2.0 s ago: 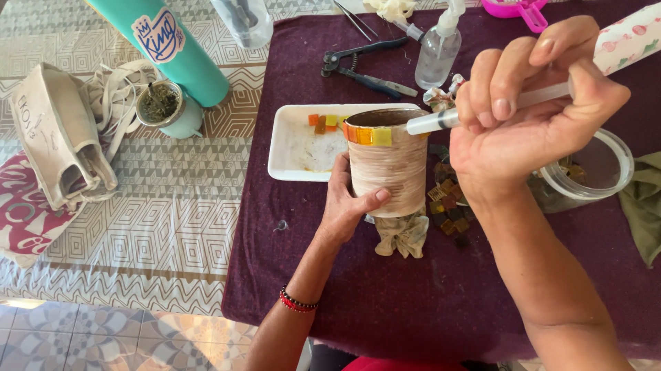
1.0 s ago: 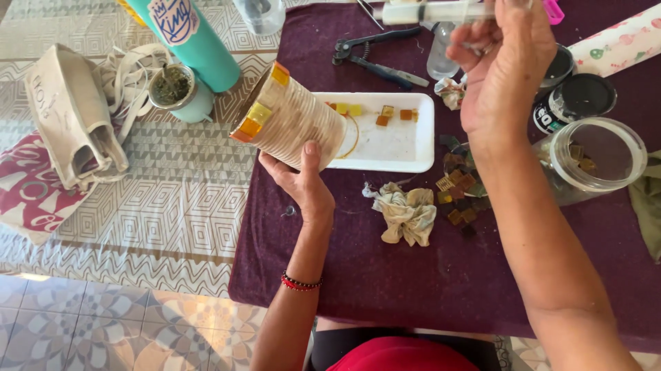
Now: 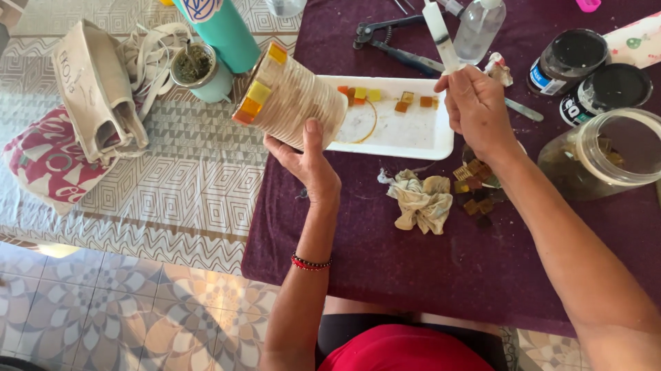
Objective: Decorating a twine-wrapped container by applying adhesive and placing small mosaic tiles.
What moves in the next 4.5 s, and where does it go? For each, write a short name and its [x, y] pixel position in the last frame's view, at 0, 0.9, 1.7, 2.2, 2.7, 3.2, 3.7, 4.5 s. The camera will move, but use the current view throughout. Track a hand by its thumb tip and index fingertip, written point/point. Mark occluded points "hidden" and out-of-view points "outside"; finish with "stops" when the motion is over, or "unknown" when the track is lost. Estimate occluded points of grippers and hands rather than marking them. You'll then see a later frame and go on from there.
twine-wrapped container: [291, 100] [342, 100] [281, 102] [295, 98] [332, 99] [382, 115] [380, 114] [388, 119]
adhesive syringe: [444, 46] [436, 46] [418, 126] [456, 106] stops
orange mosaic tile: [357, 101] [357, 101] [357, 101] [375, 89] [402, 69] [451, 35] [446, 43] [454, 37]
left hand: [308, 122]/[276, 116] [369, 125]/[320, 106] [310, 115]/[263, 122] [318, 116]/[278, 114] [335, 125]/[318, 105] [376, 141]/[365, 105] [370, 142]/[364, 104] [376, 145]/[374, 103]
right hand: [452, 72]/[437, 91] [457, 70]/[456, 107] [436, 134]/[424, 118] [333, 96]/[344, 97] [368, 71]/[365, 73] [449, 47]/[461, 29] [445, 57]/[452, 45] [448, 54]/[483, 20]

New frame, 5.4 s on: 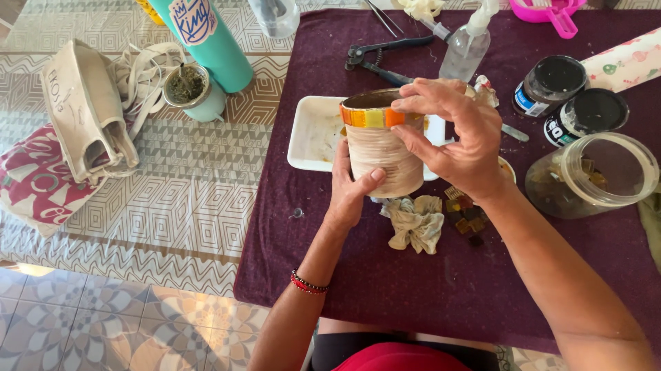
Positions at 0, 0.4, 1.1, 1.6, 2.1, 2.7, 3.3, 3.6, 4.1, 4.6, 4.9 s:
orange mosaic tile: [395, 117] [394, 118] [395, 118] [395, 119] [395, 118] [396, 122] [402, 123] [404, 122] [413, 113] [404, 115] [399, 111]
right hand: [393, 125]/[417, 86] [392, 123]/[411, 89] [391, 125]/[408, 85] [396, 131]/[433, 65] [412, 123]/[432, 64] [399, 127]/[415, 80] [405, 121]/[410, 82] [408, 121]/[411, 79] [402, 124]/[423, 85] [389, 115]/[410, 105] [383, 120]/[402, 113]

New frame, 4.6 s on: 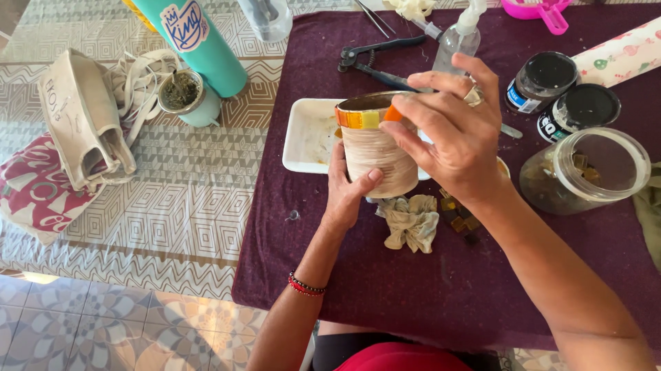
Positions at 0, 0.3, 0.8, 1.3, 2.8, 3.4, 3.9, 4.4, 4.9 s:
right hand: [378, 115]/[398, 104] [373, 120]/[391, 113] [408, 114]/[401, 86] [394, 118]/[403, 73] [391, 133]/[401, 70] [383, 135]/[395, 79] [393, 134]/[402, 71] [393, 126]/[403, 73] [393, 125]/[403, 70]

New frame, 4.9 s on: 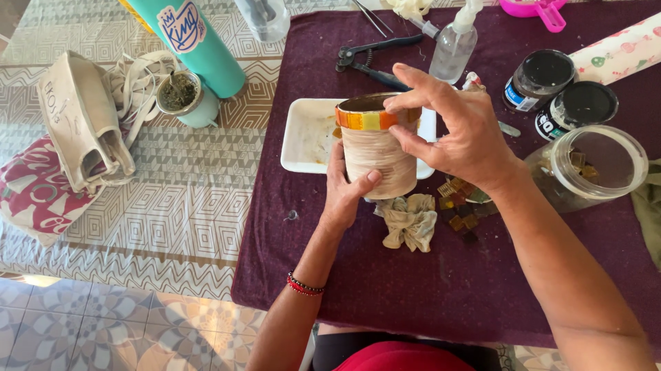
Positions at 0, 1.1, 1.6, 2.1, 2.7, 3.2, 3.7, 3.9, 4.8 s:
orange mosaic tile: [388, 120] [389, 121] [388, 121] [389, 122] [389, 122] [399, 128] stops
right hand: [388, 125]/[397, 70] [389, 124]/[394, 76] [388, 124]/[393, 75] [388, 132]/[396, 73] [385, 130]/[395, 77] [376, 138]/[387, 83] [385, 144]/[390, 78] [399, 130]/[395, 69] [396, 131]/[389, 80]

